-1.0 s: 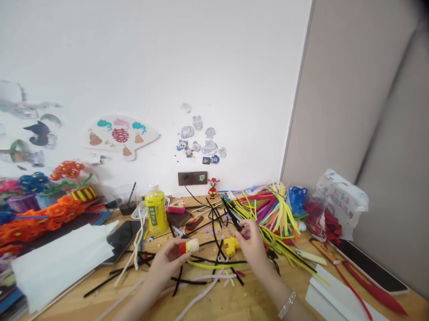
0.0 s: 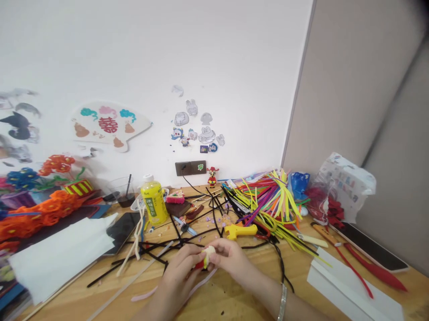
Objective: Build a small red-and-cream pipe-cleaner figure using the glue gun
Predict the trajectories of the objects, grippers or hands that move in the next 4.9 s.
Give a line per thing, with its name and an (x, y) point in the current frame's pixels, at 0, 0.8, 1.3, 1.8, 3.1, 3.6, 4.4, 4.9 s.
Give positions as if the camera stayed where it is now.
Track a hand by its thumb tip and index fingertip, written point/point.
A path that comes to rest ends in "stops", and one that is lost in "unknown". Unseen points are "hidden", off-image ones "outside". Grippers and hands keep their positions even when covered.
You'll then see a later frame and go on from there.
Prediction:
yellow hot glue gun: (238, 231) (229, 231) (236, 224) (243, 218) (232, 240) (231, 239) (234, 226) (227, 238)
left hand: (201, 266)/(210, 260) (200, 261)/(201, 254) unknown
right hand: (209, 256)/(207, 253) (239, 235)/(227, 225) (243, 228)/(238, 222) (245, 218)/(245, 222) (238, 242)/(236, 240) (236, 240)/(235, 241) (237, 229)/(237, 226) (228, 250)/(227, 229)

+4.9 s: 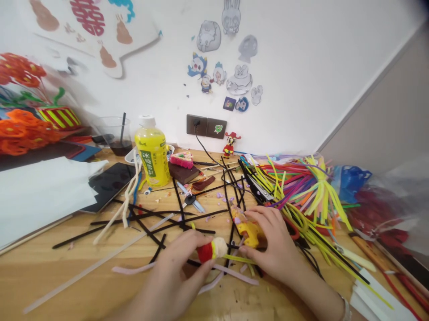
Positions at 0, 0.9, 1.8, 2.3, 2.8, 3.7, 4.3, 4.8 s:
red-and-cream pipe-cleaner figure with yellow trim: (212, 250) (217, 268) (218, 268) (217, 269) (216, 271) (219, 269) stops
left hand: (210, 258)/(215, 249) (215, 273)/(222, 271) (214, 273)/(222, 269) (216, 274)/(220, 272) (215, 275)/(222, 271) stops
right hand: (244, 243)/(246, 217) (232, 270)/(229, 277) (235, 273)/(229, 275) (233, 268)/(230, 275) (232, 266)/(230, 273) (229, 272)/(223, 257) (226, 277)/(221, 259) (225, 276)/(221, 259)

